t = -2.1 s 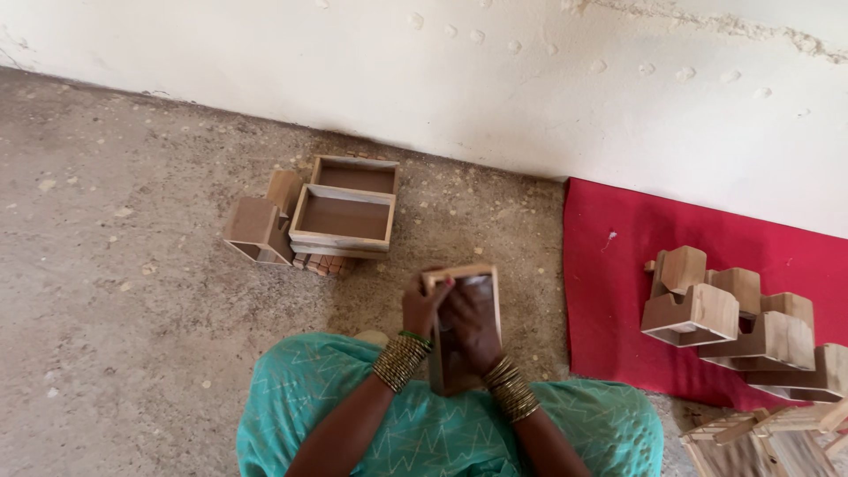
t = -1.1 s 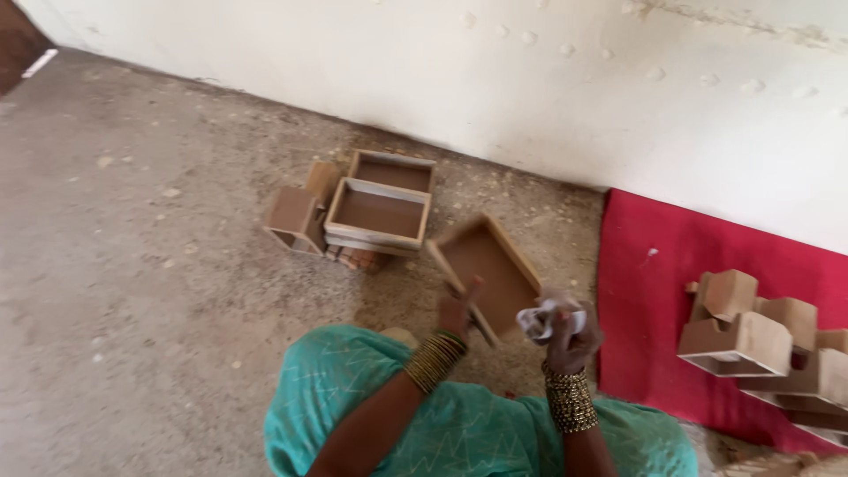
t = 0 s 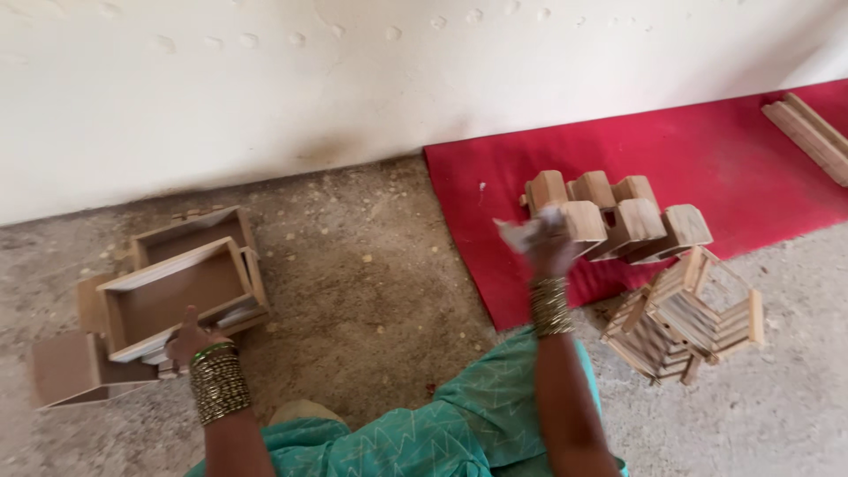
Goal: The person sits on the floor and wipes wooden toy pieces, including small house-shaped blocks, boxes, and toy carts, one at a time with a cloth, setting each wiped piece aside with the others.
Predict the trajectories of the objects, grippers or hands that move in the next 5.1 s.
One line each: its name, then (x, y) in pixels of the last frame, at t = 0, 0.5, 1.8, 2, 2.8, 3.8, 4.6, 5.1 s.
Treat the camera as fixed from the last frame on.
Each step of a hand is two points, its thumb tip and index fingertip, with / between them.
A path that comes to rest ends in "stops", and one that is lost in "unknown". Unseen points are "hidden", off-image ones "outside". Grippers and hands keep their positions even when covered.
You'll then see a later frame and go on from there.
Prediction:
small whitish wiping cloth: (527, 232) (575, 198) (381, 296) (404, 260) (430, 275) (408, 295) (446, 267) (472, 247)
wooden toy truck with house-shaped cab: (563, 212) (559, 215) (390, 275) (396, 277) (398, 279) (366, 296) (433, 304) (400, 288)
left hand: (184, 301)/(173, 331) (278, 296)/(250, 315) (399, 328)/(386, 302) (429, 327)/(392, 287) (400, 319)/(384, 276) (360, 310)/(311, 324) (396, 337)/(374, 286) (398, 316)/(404, 291)
right hand: (540, 215)/(553, 219) (547, 220)/(590, 185) (393, 304)/(392, 285) (400, 272)/(409, 269) (434, 284)/(422, 278) (406, 304)/(407, 287) (466, 260)/(451, 254) (472, 252)/(467, 247)

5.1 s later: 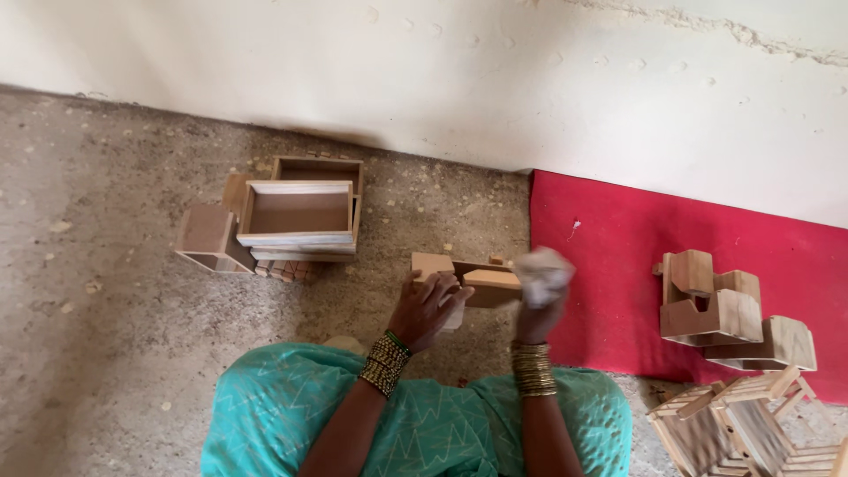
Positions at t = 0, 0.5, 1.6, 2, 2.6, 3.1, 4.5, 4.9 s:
small whitish wiping cloth: (543, 274) (539, 288) (514, 285) (500, 281) (602, 311) (760, 375) (486, 307) (451, 352)
wooden toy truck with house-shaped cab: (464, 282) (460, 280) (111, 233) (150, 212) (153, 240) stops
wooden toy truck with house-shaped cab: (706, 302) (706, 302) (706, 302) (706, 302) (706, 302) (706, 302) (503, 261) (466, 276)
left hand: (453, 305)/(468, 285) (442, 304)/(447, 266) (123, 235)/(53, 225) (178, 219)/(116, 206) (218, 213)/(163, 198) (371, 259)/(349, 234) (443, 329)/(443, 291) (432, 332)/(439, 286)
right hand: (541, 278)/(538, 272) (531, 280)/(540, 291) (501, 276)/(514, 284) (490, 277)/(503, 276) (595, 284)/(614, 295) (755, 362)/(772, 376) (519, 284)/(513, 280) (461, 316)/(456, 320)

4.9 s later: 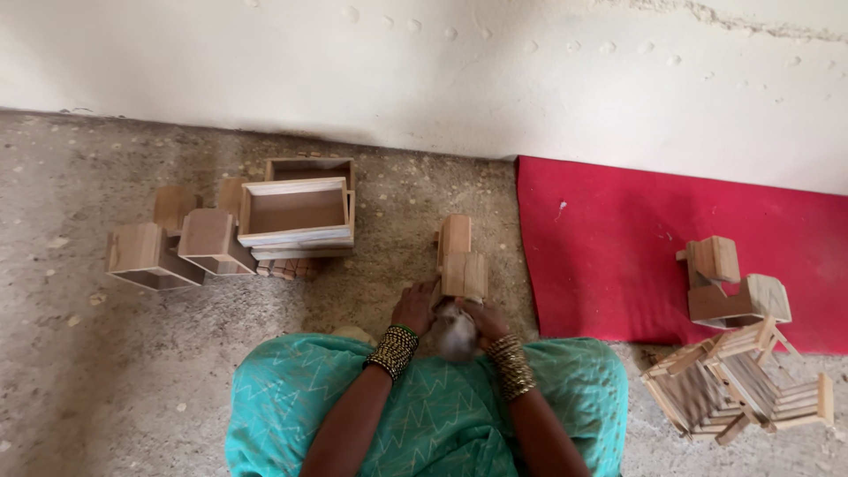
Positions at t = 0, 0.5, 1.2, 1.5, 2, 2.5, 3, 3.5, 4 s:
small whitish wiping cloth: (453, 331) (448, 268) (486, 257) (458, 277) (454, 274) (462, 273) (466, 281) (474, 279) (473, 280)
wooden toy truck with house-shaped cab: (461, 262) (456, 254) (451, 254) (441, 257) (420, 263) (423, 258) (431, 255) (447, 247) (446, 248)
left hand: (434, 315)/(437, 271) (443, 318)/(439, 280) (489, 268)/(473, 238) (442, 263)/(427, 250) (399, 247)/(388, 238) (416, 250)/(382, 238) (422, 260)/(380, 247) (440, 267)/(390, 237) (441, 271)/(393, 238)
right hand: (460, 297)/(455, 301) (437, 281)/(451, 248) (477, 249)/(477, 242) (455, 281)/(457, 263) (454, 284)/(459, 260) (450, 274)/(455, 270) (455, 273)/(460, 274) (466, 273)/(466, 270) (466, 272)/(464, 270)

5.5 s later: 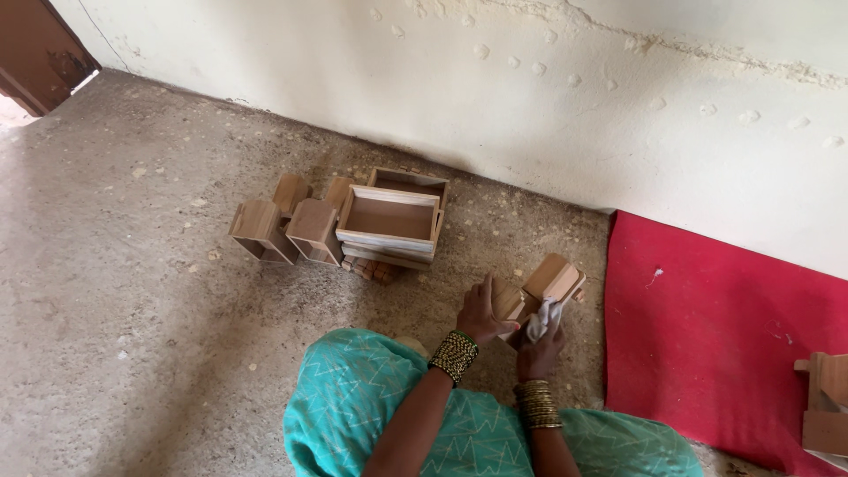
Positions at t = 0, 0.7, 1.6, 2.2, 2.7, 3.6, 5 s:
small whitish wiping cloth: (542, 319) (538, 320) (536, 341) (574, 356) (557, 354) (571, 324) hidden
wooden toy truck with house-shaped cab: (537, 299) (521, 290) (524, 305) (540, 332) (537, 321) (504, 324) (526, 326)
left hand: (518, 329)/(488, 270) (511, 315)/(471, 268) (496, 344)/(472, 280) (498, 358)/(499, 292) (493, 299)/(492, 304) (453, 286)/(460, 316) (512, 315)/(489, 285)
right hand: (529, 327)/(560, 313) (524, 349)/(544, 317) (535, 340)/(541, 313) (577, 338)/(571, 329) (592, 332)/(571, 315) (574, 339)/(578, 333) (586, 330)/(586, 330)

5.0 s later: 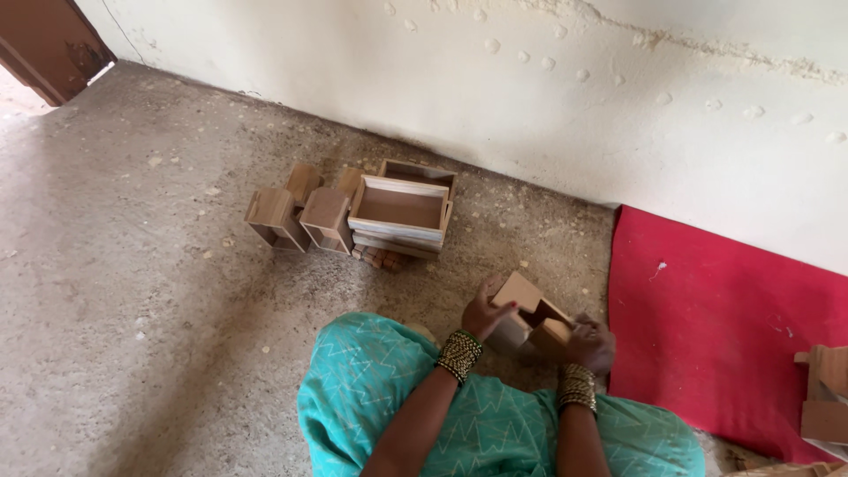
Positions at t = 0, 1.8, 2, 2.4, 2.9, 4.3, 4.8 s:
small whitish wiping cloth: hidden (551, 327) (550, 326) (546, 327) (547, 328) outside outside
wooden toy truck with house-shaped cab: (530, 315) (381, 203) (284, 225) (209, 296) (240, 291) (232, 296) (232, 296)
left hand: (516, 303)/(495, 275) (376, 266)/(362, 229) (262, 266)/(244, 262) (151, 346)/(172, 336) (184, 312)/(206, 315) (396, 271)/(390, 259) (412, 278)/(408, 266)
right hand: (589, 320)/(589, 319) (556, 320)/(560, 311) (554, 320)/(556, 312) (552, 322)/(555, 315) (551, 323)/(553, 314) outside outside

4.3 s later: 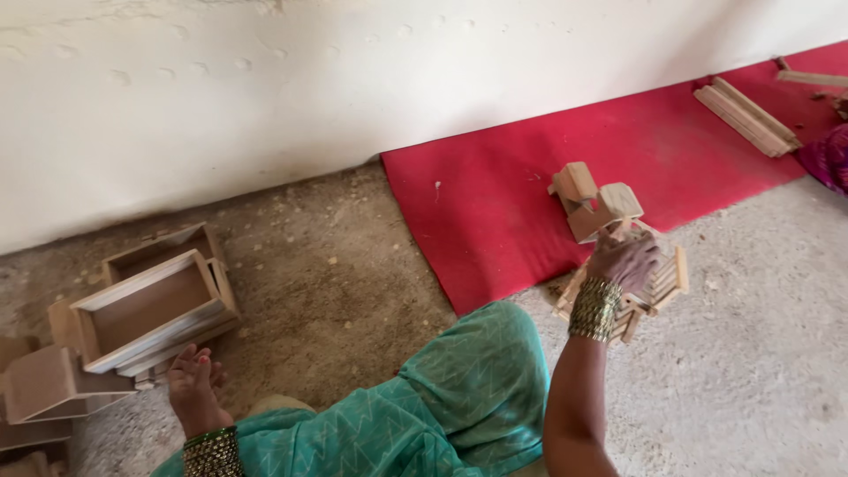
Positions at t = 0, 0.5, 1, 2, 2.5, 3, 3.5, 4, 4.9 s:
small whitish wiping cloth: (617, 236) (631, 241) (648, 248) (281, 315) (294, 186) (351, 215) (292, 276) (375, 327) (399, 307)
slatted wooden toy cart with T-shaped pole: (643, 269) (663, 278) (660, 224) (300, 329) (371, 336) (359, 341) (339, 318) (313, 306) (324, 297)
left hand: (205, 356)/(192, 349) (227, 351)/(216, 342) (298, 327)/(301, 315) (242, 349)/(260, 331) (336, 355)/(323, 303) (340, 346)/(335, 304) (310, 335)/(279, 301) (269, 338)/(233, 306) (275, 316)/(257, 296)
right hand: (612, 233)/(640, 233) (634, 254)/(641, 262) (628, 255)/(645, 250) (290, 375)/(271, 341) (302, 214)/(292, 178) (329, 205)/(329, 207) (290, 305)/(291, 270) (383, 319)/(373, 304) (395, 291)/(389, 290)

